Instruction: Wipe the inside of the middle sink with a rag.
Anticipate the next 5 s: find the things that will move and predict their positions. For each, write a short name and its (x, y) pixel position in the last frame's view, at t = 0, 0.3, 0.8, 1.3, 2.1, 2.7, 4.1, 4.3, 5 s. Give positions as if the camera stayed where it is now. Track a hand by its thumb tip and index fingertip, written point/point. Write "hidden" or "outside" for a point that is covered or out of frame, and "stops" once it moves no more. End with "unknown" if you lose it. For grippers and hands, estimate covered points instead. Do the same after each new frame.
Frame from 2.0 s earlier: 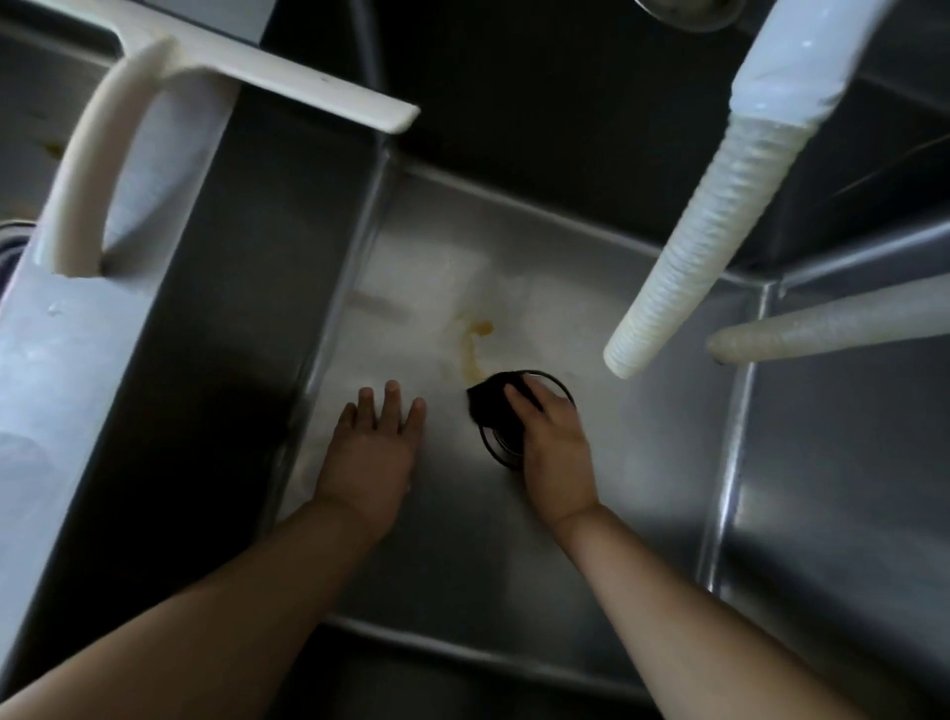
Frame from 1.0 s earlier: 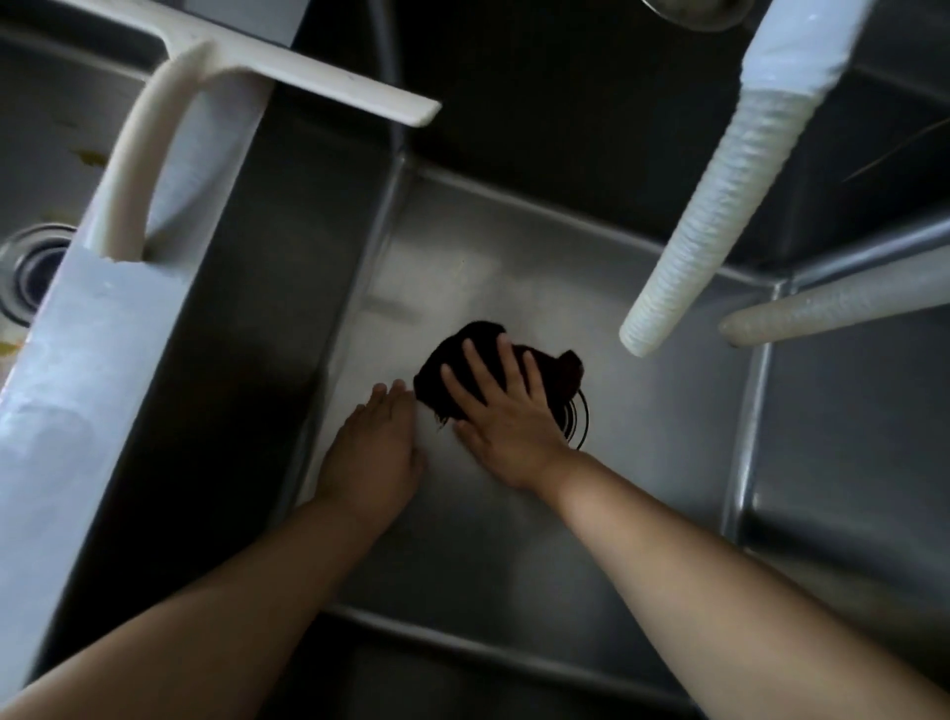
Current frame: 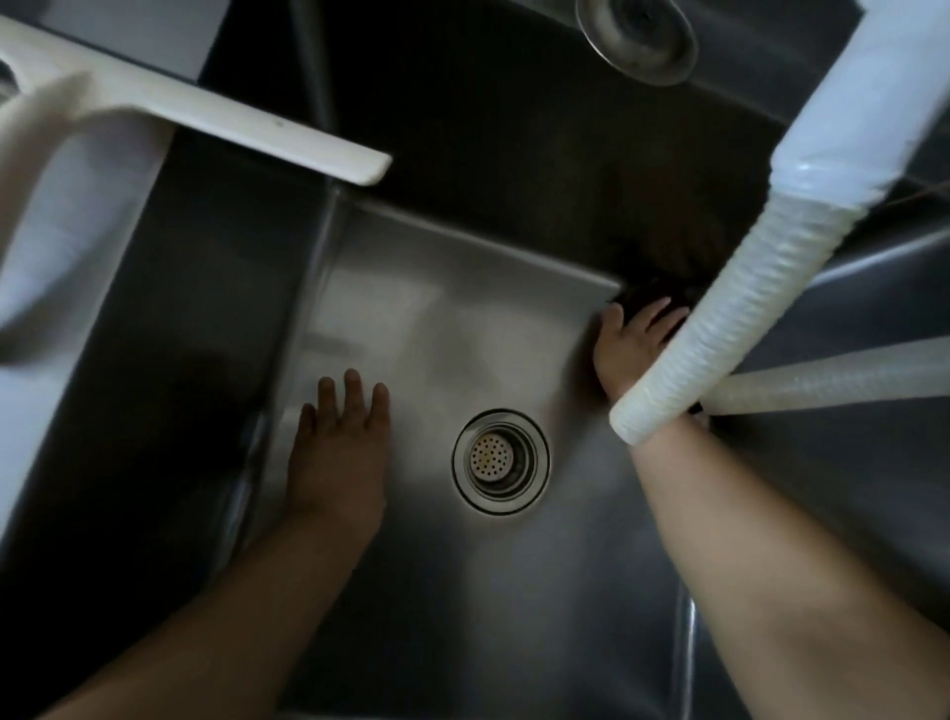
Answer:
dark brown rag: (661, 315) (506, 274) (388, 264) (544, 326) (464, 340) (420, 376) (382, 427) (340, 448) (576, 545)
left hand: (378, 481)/(375, 375) (376, 471)/(374, 372) (377, 481)/(345, 368) (369, 475)/(336, 389) (312, 514)/(299, 430) (295, 538)/(305, 465) (155, 613)/(171, 616) (166, 610)/(178, 618) (103, 637)/(135, 634)
right hand: (616, 314)/(663, 303) (448, 277)/(490, 238) (326, 299)/(322, 246) (520, 358)/(529, 306) (417, 371)/(433, 313) (396, 422)/(390, 362) (342, 494)/(346, 420) (295, 530)/(281, 460) (539, 593)/(550, 528)

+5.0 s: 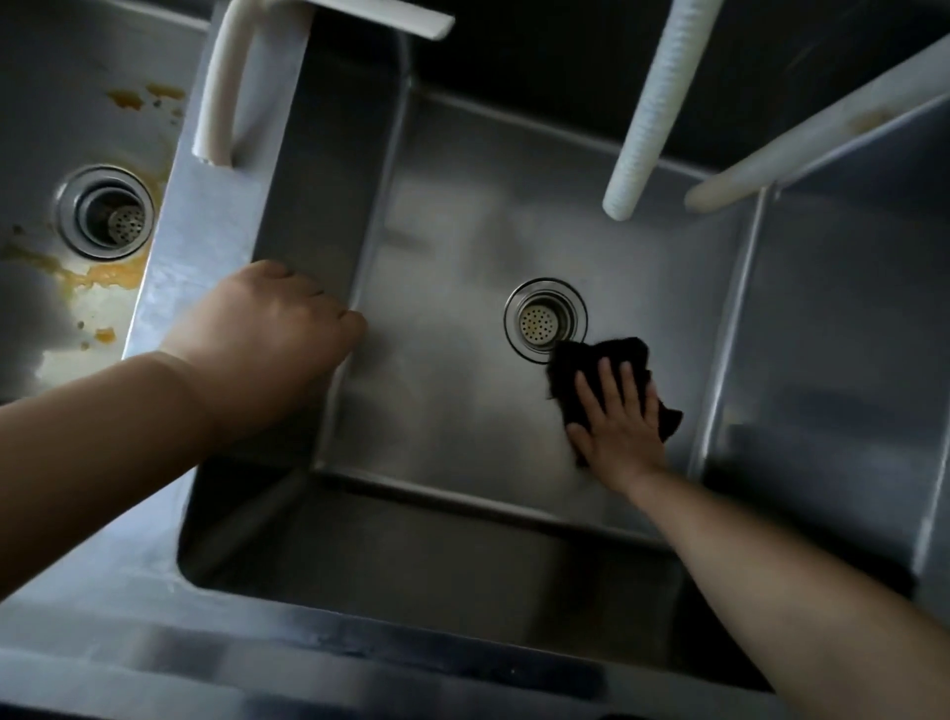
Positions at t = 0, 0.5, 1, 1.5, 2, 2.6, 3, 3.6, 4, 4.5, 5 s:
dark brown rag: (606, 386) (558, 434) (401, 431) (604, 482) (664, 391) (693, 199) (642, 390) (608, 232) (615, 257) (530, 457) (499, 226)
left hand: (295, 344)/(312, 341) (288, 347)/(303, 349) (288, 347)/(301, 348) (282, 347)/(304, 344) (299, 372)/(319, 360) (443, 380)/(459, 309) (419, 366)/(433, 314) (417, 372)/(429, 312) (414, 373)/(429, 314) (416, 357)/(422, 326) (404, 328)/(402, 311)
right hand: (573, 421)/(584, 372) (530, 487)/(526, 426) (384, 487)/(347, 460) (632, 529)/(576, 487) (623, 423)/(645, 374) (661, 219)/(688, 187) (599, 431)/(619, 378) (585, 252)/(611, 200) (588, 280)/(600, 230) (530, 507)/(494, 477) (490, 268)/(474, 221)

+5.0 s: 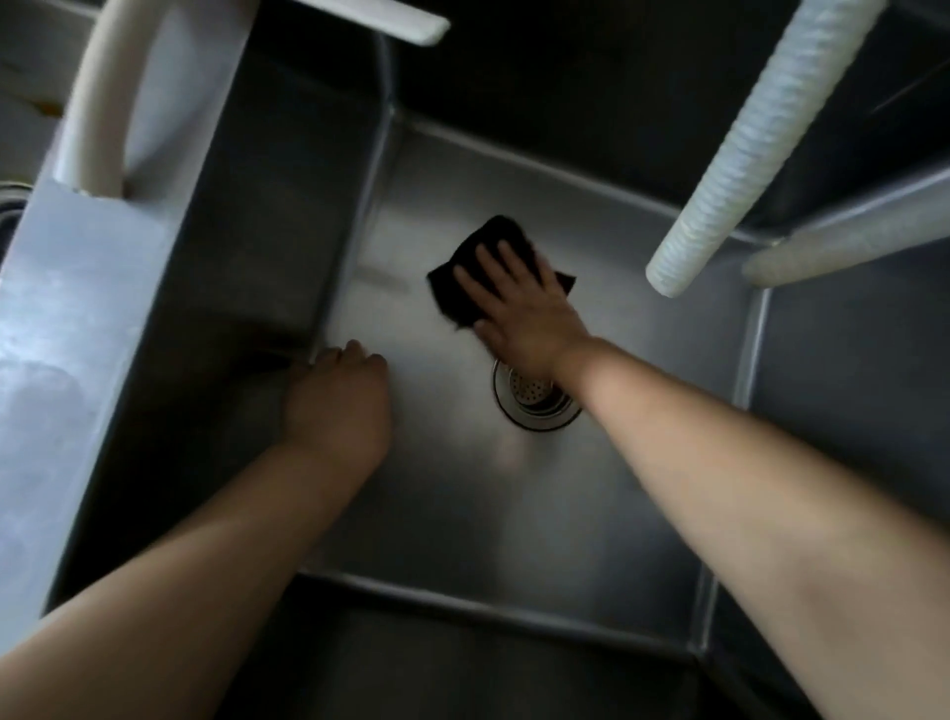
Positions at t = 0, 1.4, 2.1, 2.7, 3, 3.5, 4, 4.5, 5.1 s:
dark brown rag: (490, 273) (451, 174) (401, 372) (426, 528) (478, 413) (578, 455) (546, 377) (539, 378) (547, 378)
left hand: (375, 392)/(372, 370) (355, 385)/(354, 357) (301, 362)/(326, 288) (308, 376)/(340, 326) (349, 403)/(380, 363) (462, 427)/(489, 381) (483, 422)/(517, 375) stops
right hand: (478, 319)/(462, 266) (405, 197)/(399, 136) (367, 429)/(334, 378) (430, 581)/(379, 562) (472, 458)/(445, 411) (585, 500)/(552, 467) (526, 391)/(524, 383) (531, 395)/(520, 395) (518, 403)/(520, 398)

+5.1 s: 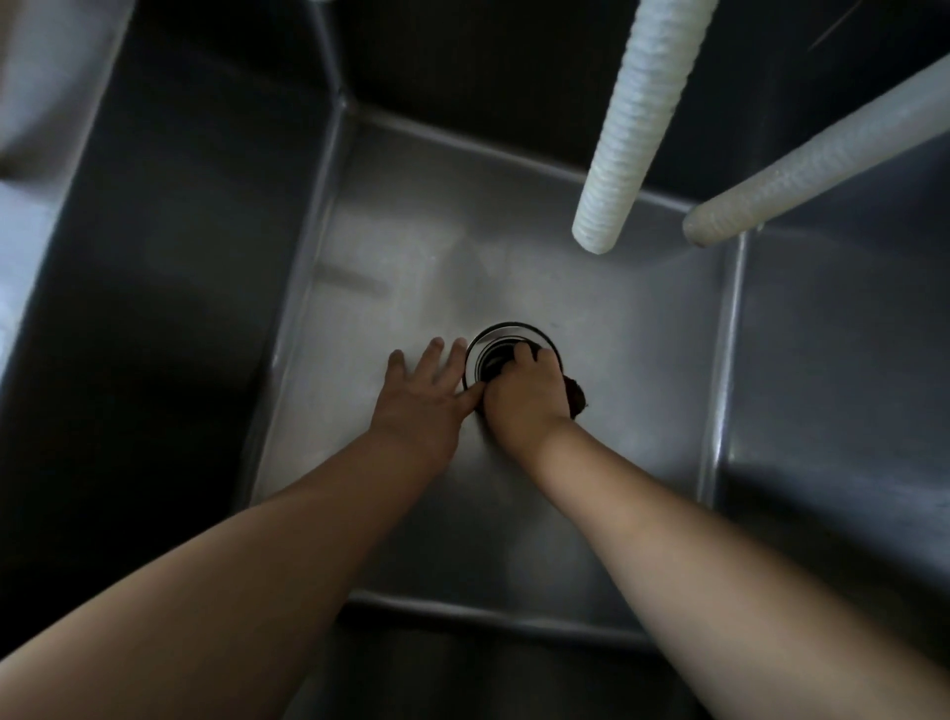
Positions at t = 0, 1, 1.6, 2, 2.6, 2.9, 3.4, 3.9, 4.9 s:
dark brown rag: (520, 368) (519, 367) (552, 368) (550, 392) (506, 289) (632, 320) (472, 482) (670, 354) (741, 606)
left hand: (450, 417)/(488, 367) (452, 425)/(483, 355) (449, 424)/(487, 360) (455, 426)/(485, 355) (445, 437)/(408, 333) (447, 439)/(412, 334) (423, 443)/(411, 344) (422, 454)/(415, 341) (453, 472)/(452, 410)
right hand: (490, 396)/(493, 391) (497, 385)/(491, 377) (541, 387)/(530, 371) (536, 424)/(525, 393) (505, 335)/(488, 277) (612, 372)/(612, 308) (473, 539)/(446, 496) (644, 392)/(654, 338) (733, 654)/(718, 608)

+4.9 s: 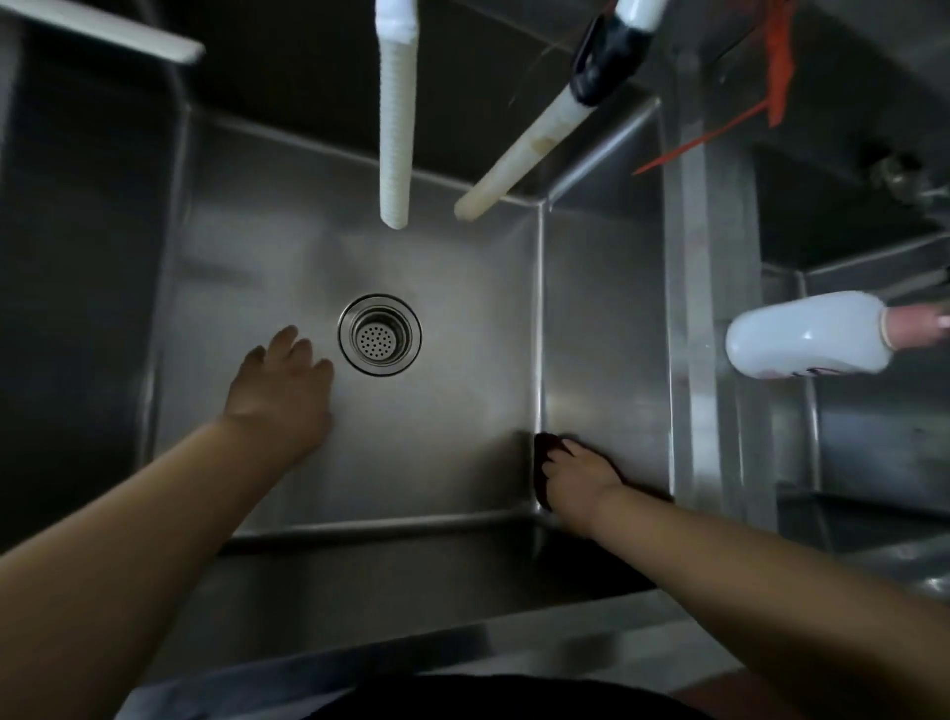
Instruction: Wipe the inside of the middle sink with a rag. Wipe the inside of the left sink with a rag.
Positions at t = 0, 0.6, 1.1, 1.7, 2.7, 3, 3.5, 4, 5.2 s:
dark brown rag: (552, 466) (599, 406) (536, 563) (118, 629) (203, 473) (205, 318) (212, 238) (239, 458) outside
left hand: (334, 403)/(328, 360) (346, 459)/(337, 429) (124, 458)/(152, 416) outside/(44, 376) outside/(40, 374) (8, 361)/(36, 373) (2, 361)/(29, 371) outside/(18, 374) unknown
right hand: (547, 495)/(541, 473) (596, 433)/(591, 415) (523, 542)/(504, 565) (164, 584)/(64, 590) (212, 515)/(143, 512) (237, 403)/(187, 323) (201, 286)/(173, 227) (239, 467)/(196, 449) outside

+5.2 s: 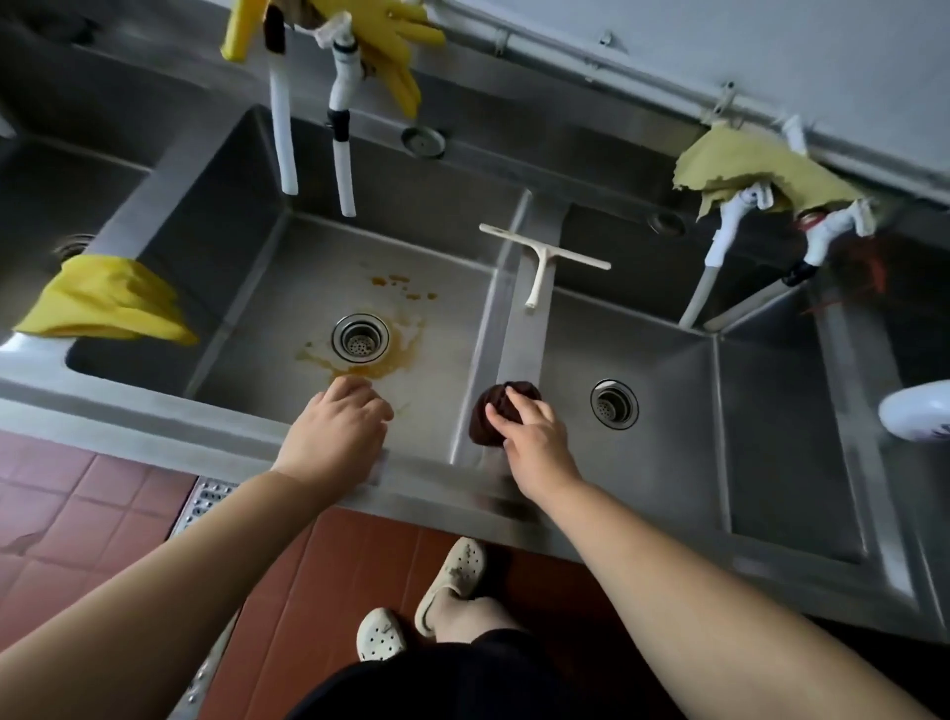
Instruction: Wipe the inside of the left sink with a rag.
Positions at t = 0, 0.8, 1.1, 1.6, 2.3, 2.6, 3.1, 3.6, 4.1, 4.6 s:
dark brown rag: (502, 413) (494, 380) (447, 350) (425, 389) (446, 375) (466, 324) (482, 282) (464, 282) (403, 361) (437, 295)
left hand: (377, 426)/(382, 419) (420, 345)/(427, 344) (363, 327)/(373, 329) (318, 328)/(331, 327) (346, 317)/(352, 283) stops
right hand: (510, 436)/(486, 405) (481, 396)/(468, 368) (439, 366)/(423, 336) (418, 384)/(442, 372) (416, 373)/(444, 359) (440, 321)/(468, 307) (450, 283)/(471, 264) (441, 291)/(454, 267) (379, 384)/(389, 348) (407, 295)/(431, 277)

